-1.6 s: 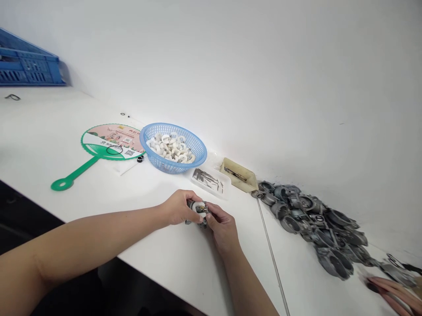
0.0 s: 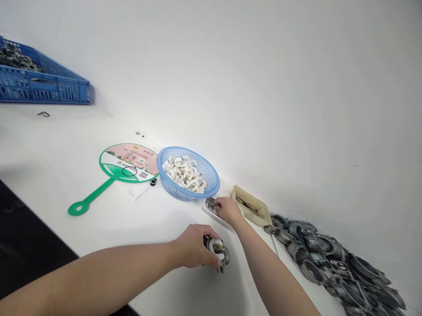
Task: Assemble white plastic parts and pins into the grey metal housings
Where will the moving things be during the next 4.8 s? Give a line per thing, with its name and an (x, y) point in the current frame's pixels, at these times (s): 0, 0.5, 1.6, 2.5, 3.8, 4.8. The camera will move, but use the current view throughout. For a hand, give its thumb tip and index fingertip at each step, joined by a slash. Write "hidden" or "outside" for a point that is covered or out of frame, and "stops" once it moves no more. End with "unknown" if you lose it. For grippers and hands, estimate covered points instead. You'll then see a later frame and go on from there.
small metal pin: hidden hidden (242, 260) (227, 265) (223, 268) hidden
left hand: (221, 270)/(218, 243) (219, 268)/(217, 241) (216, 265)/(215, 243) (216, 267)/(216, 245) (219, 267)/(214, 245) (213, 261)/(217, 249)
right hand: (219, 207)/(213, 206) (215, 206)/(212, 201) (244, 263)/(245, 260) (225, 264)/(232, 266) (226, 266)/(228, 272) (225, 269)/(229, 272)

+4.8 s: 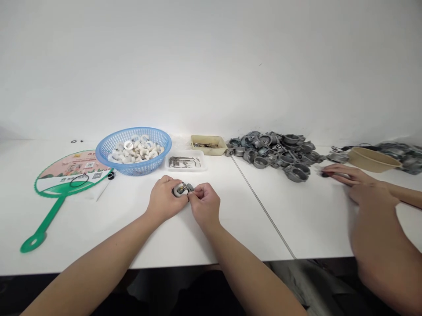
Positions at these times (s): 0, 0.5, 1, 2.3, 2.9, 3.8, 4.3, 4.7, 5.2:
right hand: (192, 193)/(195, 193) (191, 194)/(193, 194) (191, 194)/(194, 194) (193, 194)/(193, 193) (192, 193)/(191, 193) (190, 193)/(189, 182) (188, 196)/(188, 185) (188, 197)/(188, 187) (186, 200)/(189, 188)

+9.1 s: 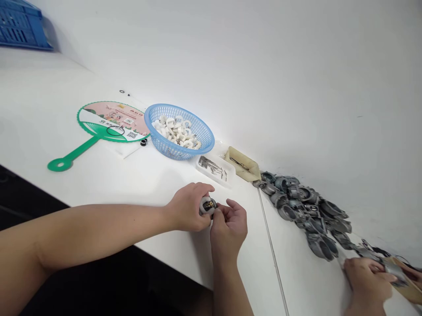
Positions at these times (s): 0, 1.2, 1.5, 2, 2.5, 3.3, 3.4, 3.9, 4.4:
grey metal housing with white plastic insert: (208, 207) (205, 206) (205, 208) (204, 208) (205, 207) (205, 208) (203, 208) (202, 209) (224, 209)
left hand: (205, 214)/(213, 192) (206, 213)/(211, 193) (203, 214)/(213, 196) (204, 214)/(214, 192) (204, 213)/(215, 190) (203, 213)/(214, 187) (206, 210)/(212, 185) (201, 179)/(200, 170) (201, 179)/(200, 172)
right hand: (217, 210)/(226, 201) (217, 208)/(229, 199) (216, 211)/(226, 200) (216, 211)/(219, 200) (216, 210)/(221, 199) (203, 217)/(213, 192) (203, 217)/(213, 191) (201, 217)/(218, 190) (221, 213)/(248, 196)

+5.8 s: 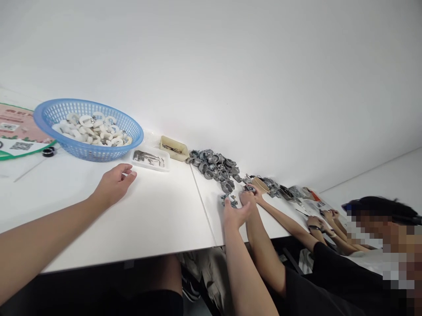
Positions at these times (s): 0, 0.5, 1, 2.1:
right hand: (226, 197)/(247, 198) (152, 172)/(154, 164) (163, 167)/(164, 165) (155, 173)/(155, 169)

